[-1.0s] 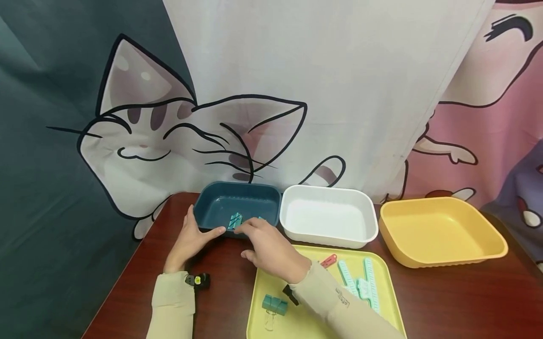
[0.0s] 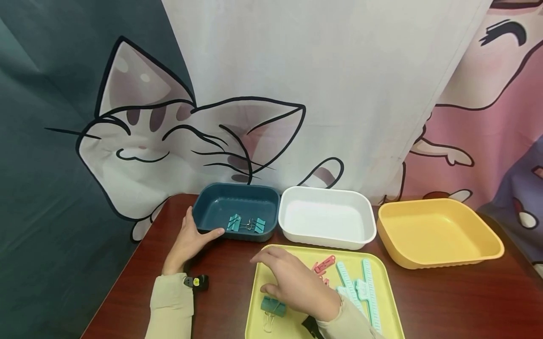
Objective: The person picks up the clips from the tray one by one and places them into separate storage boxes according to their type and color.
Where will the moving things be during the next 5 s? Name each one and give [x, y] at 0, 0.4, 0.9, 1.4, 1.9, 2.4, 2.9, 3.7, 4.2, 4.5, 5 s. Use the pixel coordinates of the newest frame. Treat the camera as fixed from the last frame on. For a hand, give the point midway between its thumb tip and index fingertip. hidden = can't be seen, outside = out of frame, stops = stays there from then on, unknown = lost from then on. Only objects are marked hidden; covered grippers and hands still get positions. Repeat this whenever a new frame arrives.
large teal binder clip: [272, 307] [272, 307] [272, 307] [272, 307] [271, 309] [271, 308] [271, 306] [271, 301] [270, 296] [269, 290] [268, 281]
right hand: [254, 277] [259, 289] [263, 302] [268, 311] [271, 315] [269, 311] [271, 311] [268, 303] [265, 294] [264, 292] [266, 281]

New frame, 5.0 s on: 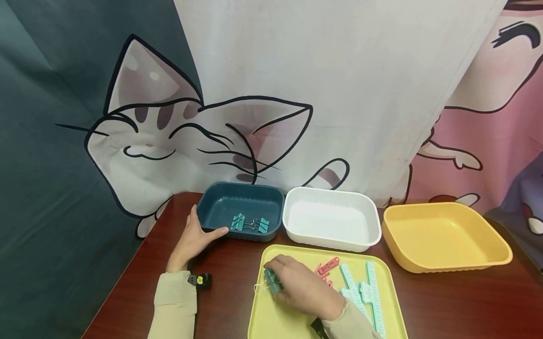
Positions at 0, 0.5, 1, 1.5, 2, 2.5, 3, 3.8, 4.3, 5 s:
large teal binder clip: [272, 281] [272, 269] [270, 257] [269, 245] [266, 234] [262, 224] [262, 216] [259, 207] stops
right hand: [269, 280] [268, 267] [266, 256] [266, 244] [262, 232] [258, 223] [258, 215] [256, 205] [256, 201] [259, 201]

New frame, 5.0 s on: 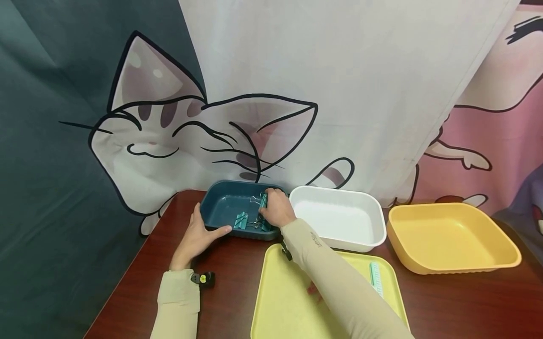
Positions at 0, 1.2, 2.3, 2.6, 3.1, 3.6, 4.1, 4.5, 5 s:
right hand: [262, 200] [262, 208] [261, 201] [264, 197] [267, 194] [275, 197] [286, 204] [298, 211] [307, 225]

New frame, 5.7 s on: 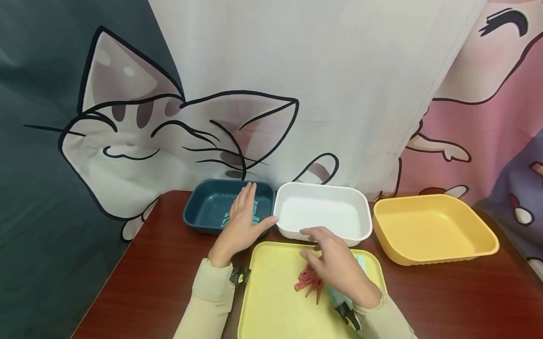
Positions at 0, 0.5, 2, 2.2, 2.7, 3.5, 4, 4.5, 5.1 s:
pink clothespin: [302, 284] [302, 284] [301, 288] [300, 285] [300, 284] [302, 271] [307, 259] [314, 245] [322, 231]
left hand: [264, 202] [277, 206] [282, 213] stops
right hand: [300, 244] [304, 259] [307, 289] [307, 287] [301, 285] [303, 271] [307, 260] [315, 247] [325, 234]

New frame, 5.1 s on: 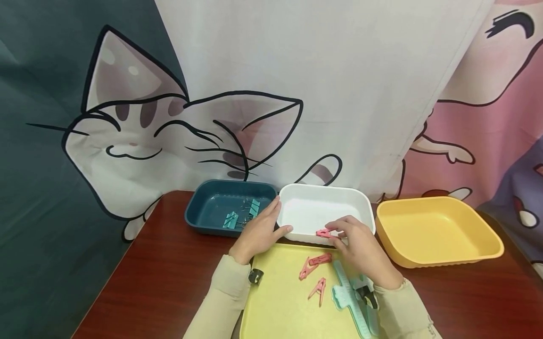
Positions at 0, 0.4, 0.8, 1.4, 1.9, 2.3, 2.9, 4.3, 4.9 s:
pink clothespin: [325, 233] [328, 228] [328, 224] [332, 222] [334, 224] [334, 227] [332, 230] stops
right hand: [328, 235] [330, 230] [332, 226] [336, 225] [337, 226] [338, 231] [338, 233] [333, 226] [330, 229]

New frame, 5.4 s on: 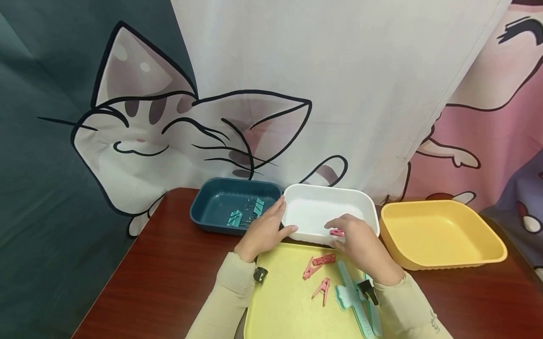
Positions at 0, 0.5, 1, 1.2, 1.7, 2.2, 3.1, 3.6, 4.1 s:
right hand: [330, 237] [319, 249] [312, 260] [312, 262] [311, 265] [310, 265] [307, 271] stops

